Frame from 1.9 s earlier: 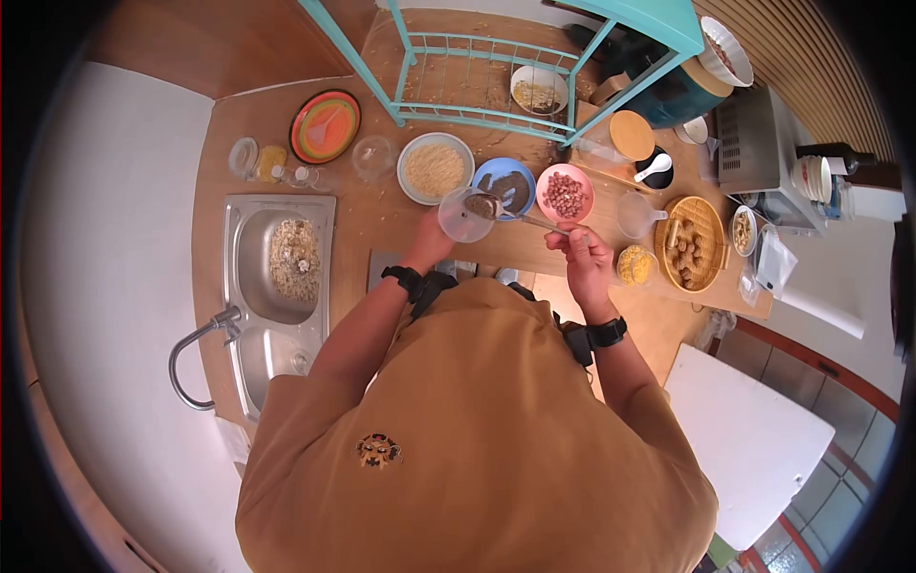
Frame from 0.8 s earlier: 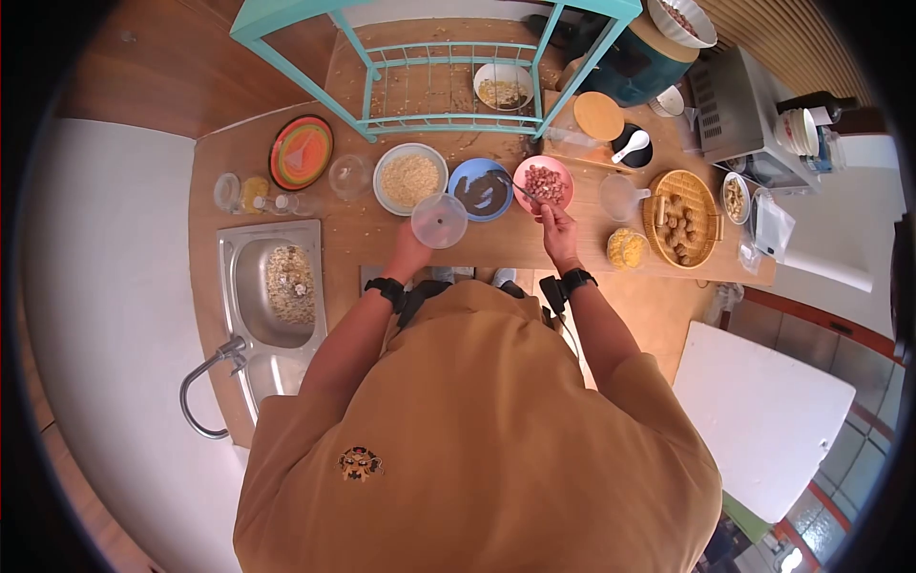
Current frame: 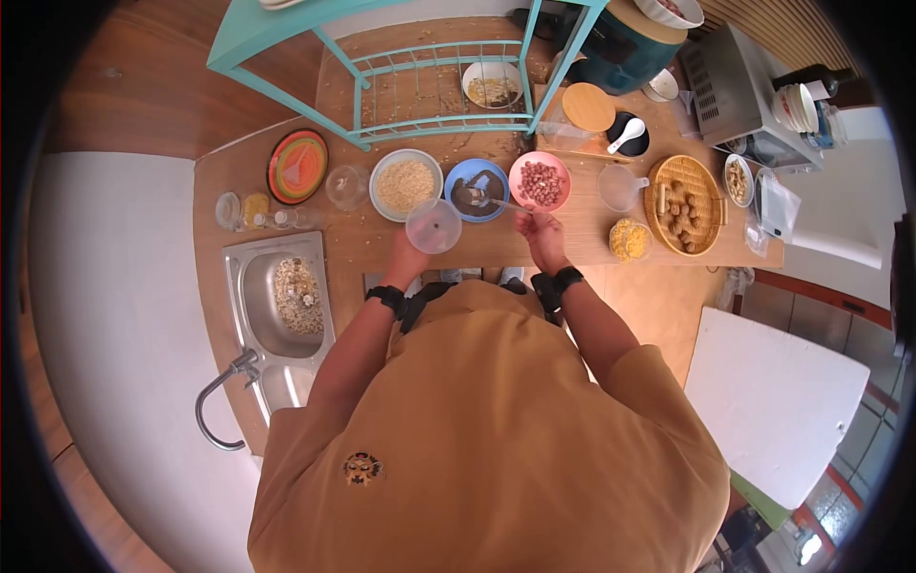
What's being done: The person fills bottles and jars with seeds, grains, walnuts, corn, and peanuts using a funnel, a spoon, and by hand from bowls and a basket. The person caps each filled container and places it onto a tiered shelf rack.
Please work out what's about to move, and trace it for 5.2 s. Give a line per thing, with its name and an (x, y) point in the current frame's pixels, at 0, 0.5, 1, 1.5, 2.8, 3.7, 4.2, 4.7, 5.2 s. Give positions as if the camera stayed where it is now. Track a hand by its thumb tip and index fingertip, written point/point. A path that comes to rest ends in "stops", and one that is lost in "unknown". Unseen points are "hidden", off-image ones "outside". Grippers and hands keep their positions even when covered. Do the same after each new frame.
long metal spoon: (504, 203) (515, 203) (462, 225) (519, 189) (507, 189) (508, 199) (516, 196) (476, 219) (518, 178)
right hand: (537, 209)/(526, 208) (575, 206)/(556, 202) (509, 240)/(501, 237) (551, 198)/(542, 197) (531, 196)/(521, 193) (550, 205)/(538, 204) (578, 199)/(560, 198) (523, 218)/(511, 218) (573, 185)/(556, 185)

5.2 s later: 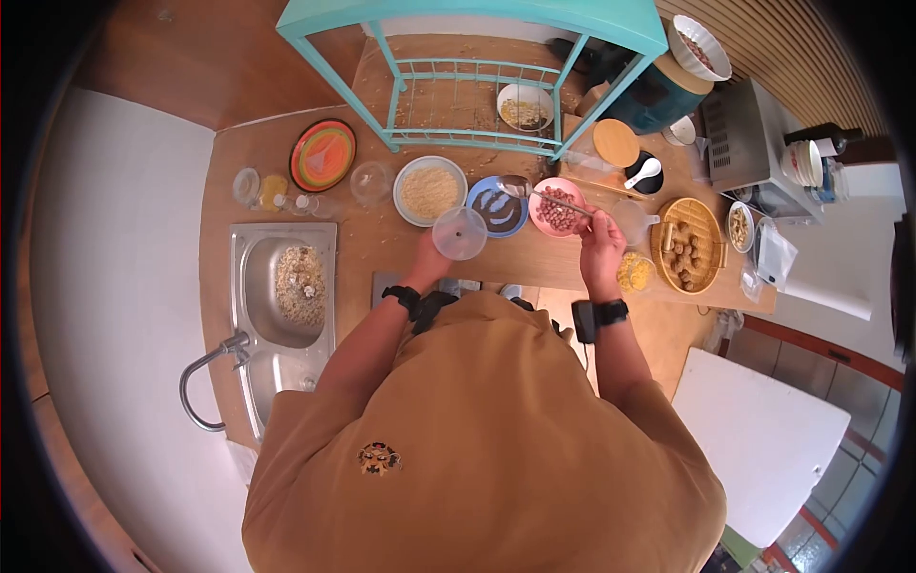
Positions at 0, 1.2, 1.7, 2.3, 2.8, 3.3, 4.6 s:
long metal spoon: (548, 199) (525, 222) (527, 225) (545, 211) (500, 231) (548, 198) (528, 223)
right hand: (598, 213)/(582, 211) (545, 229)/(536, 226) (555, 234)/(547, 231) (596, 218)/(580, 217) (542, 244)/(533, 242) (574, 211)/(564, 210) (550, 231)/(540, 229)

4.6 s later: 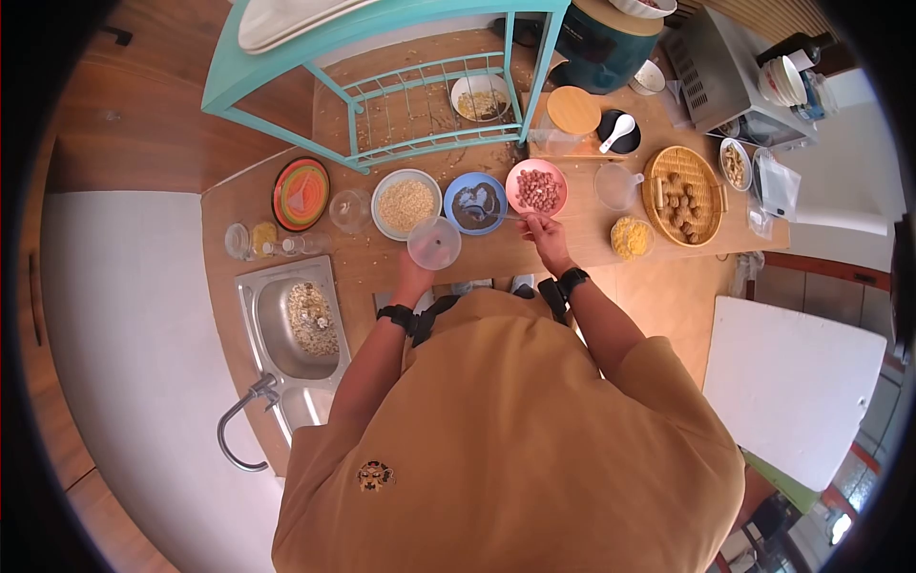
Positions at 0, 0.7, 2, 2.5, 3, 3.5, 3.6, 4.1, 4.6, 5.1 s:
long metal spoon: (502, 215) (507, 206) (502, 213) (600, 211) (594, 199) stops
blue bowl: (475, 203) (475, 203) (475, 203) (475, 203) (475, 203) (475, 203) (475, 202) (498, 194) (469, 210) (455, 215)
right hand: (530, 216)/(521, 216) (545, 207)/(534, 208) (563, 218)/(547, 216) (620, 237)/(615, 231) (592, 226)/(595, 225) (503, 215)/(505, 225) (495, 210)/(493, 224) (511, 221)/(513, 216) (489, 241)/(489, 229) (475, 246)/(481, 228)

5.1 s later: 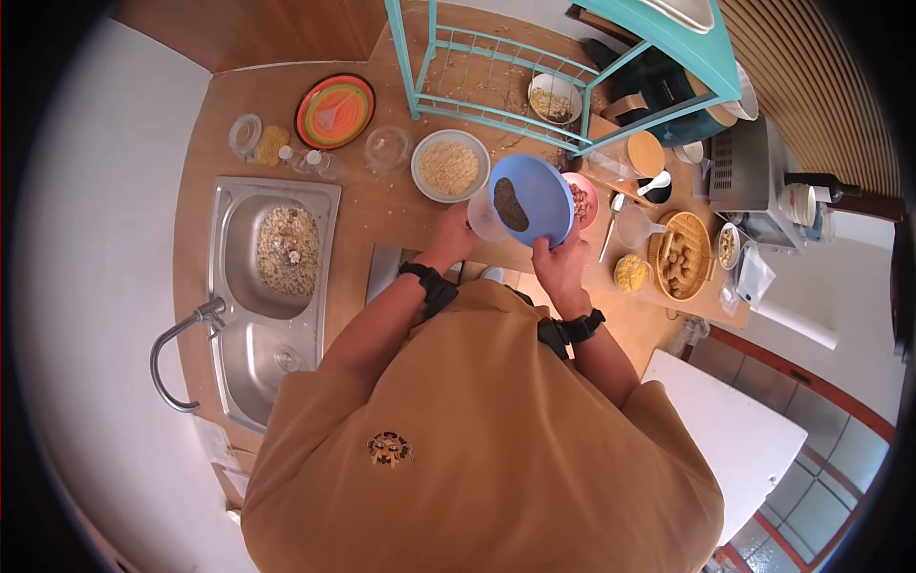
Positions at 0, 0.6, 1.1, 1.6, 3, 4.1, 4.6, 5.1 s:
blue bowl: (531, 199) (517, 208) (531, 211) (549, 200) (512, 189) stops
translucent plastic funnel: (487, 216) (487, 216) (487, 216) (487, 216) (490, 216) (565, 211) (589, 234) (598, 250)
left hand: (487, 223)/(490, 207) (483, 224)/(485, 209) (486, 221)/(486, 212) (490, 222)/(492, 206) (488, 226)/(487, 207) (496, 235)/(486, 196) (581, 251)/(580, 241) (576, 281)/(569, 260)
right hand: (543, 236)/(552, 222) (536, 236)/(547, 220) (544, 237)/(556, 221) (553, 230)/(547, 227) (513, 215)/(508, 208) (582, 223)/(579, 225) (613, 254)/(609, 257) (595, 262)/(584, 270)

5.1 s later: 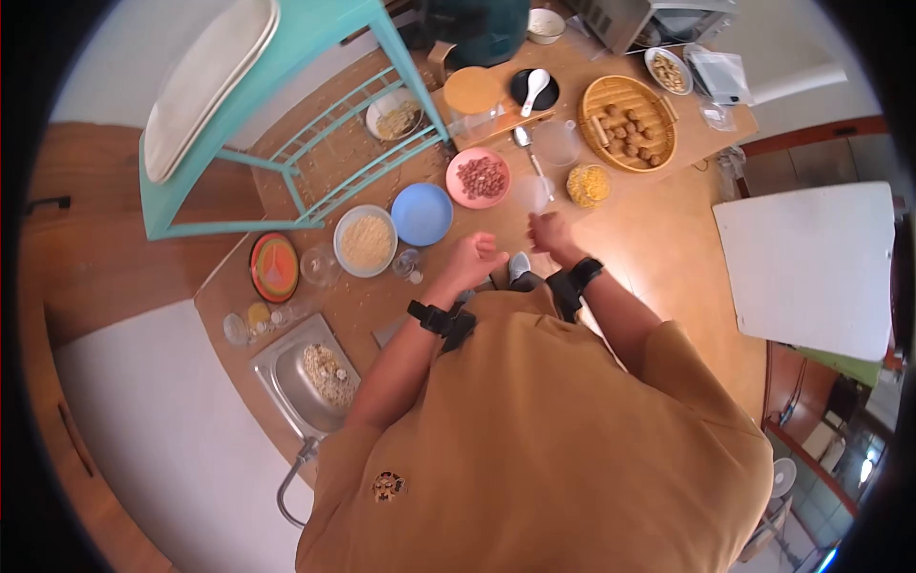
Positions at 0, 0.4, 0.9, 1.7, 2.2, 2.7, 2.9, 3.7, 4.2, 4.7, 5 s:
small swing-top glass bottle: (408, 265) (408, 265) (408, 264) (410, 268) (411, 268) (395, 209) (392, 195) (298, 170) (275, 160) (271, 173) (270, 174)
left hand: (504, 256)/(491, 240) (407, 284)/(383, 284) (422, 276)/(417, 278) (395, 261)/(390, 273) (400, 263)/(394, 250) (391, 227)/(392, 193) (389, 213)/(388, 177) (369, 355)/(362, 349) (377, 406)/(375, 406) stops
right hand: (529, 214)/(527, 228) (530, 191)/(546, 185) (422, 277)/(399, 250) (419, 276)/(403, 257) (421, 282)/(406, 257) (406, 233)/(384, 186) (400, 228)/(383, 174) (293, 191)/(290, 158) (272, 183)/(272, 161) (270, 187)/(272, 166) (267, 189)/(271, 166)

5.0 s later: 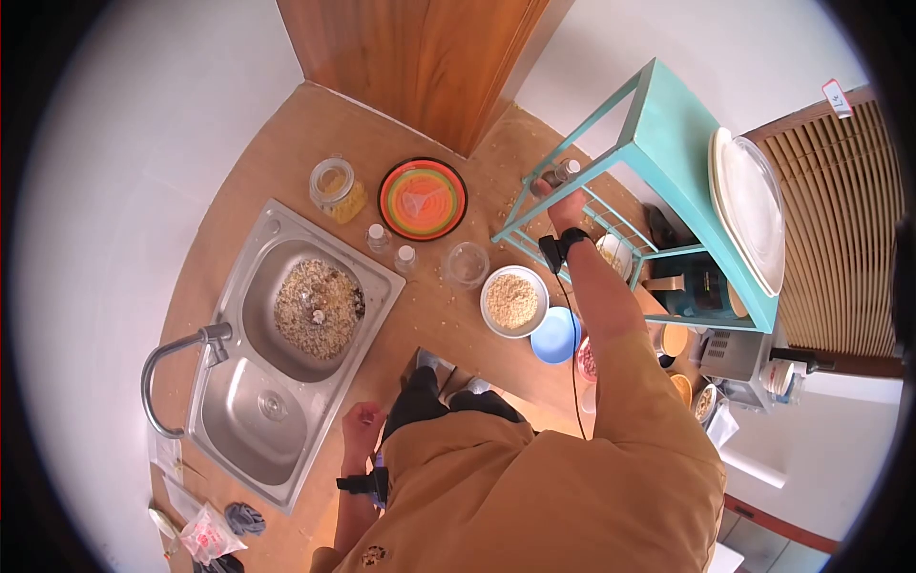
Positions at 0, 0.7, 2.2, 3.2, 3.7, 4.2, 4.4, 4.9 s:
small swing-top glass bottle: (406, 259) (406, 259) (625, 449) (665, 445) (671, 428) (651, 439) (645, 438) (640, 419)
left hand: (383, 413)/(377, 409) (377, 394)/(369, 387) (673, 479)/(686, 463) (710, 487)/(704, 470) (708, 483)/(710, 463) (703, 479)/(703, 455) (689, 474)/(698, 457) (685, 456)/(703, 441)
right hand: (539, 182)/(561, 178) (579, 215)/(612, 210) (653, 499)/(684, 475) (667, 504)/(681, 493) (675, 490)/(684, 481) (669, 480)/(683, 467) (670, 474)/(687, 465) (666, 451)/(686, 441)

